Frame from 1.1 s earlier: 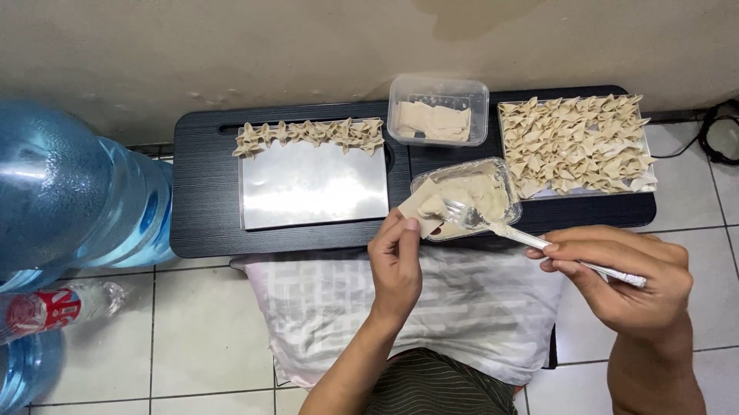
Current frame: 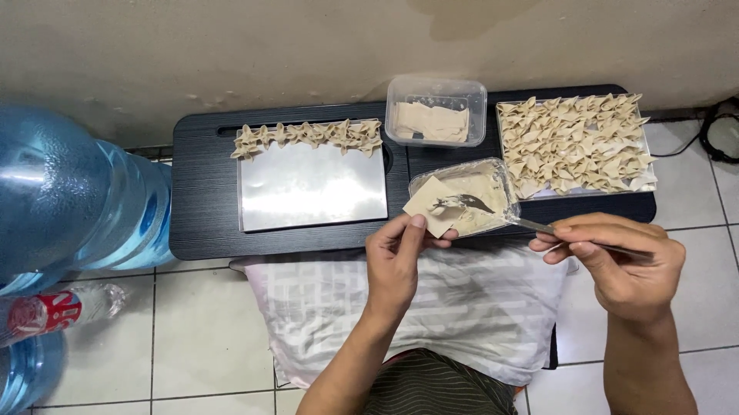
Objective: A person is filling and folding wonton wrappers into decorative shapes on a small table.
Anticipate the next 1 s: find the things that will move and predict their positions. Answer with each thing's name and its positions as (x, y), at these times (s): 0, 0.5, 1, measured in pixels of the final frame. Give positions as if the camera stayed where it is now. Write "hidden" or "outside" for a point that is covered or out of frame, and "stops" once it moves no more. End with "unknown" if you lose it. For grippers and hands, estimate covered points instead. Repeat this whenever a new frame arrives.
square wonton wrapper: (434, 206) (434, 206) (420, 199)

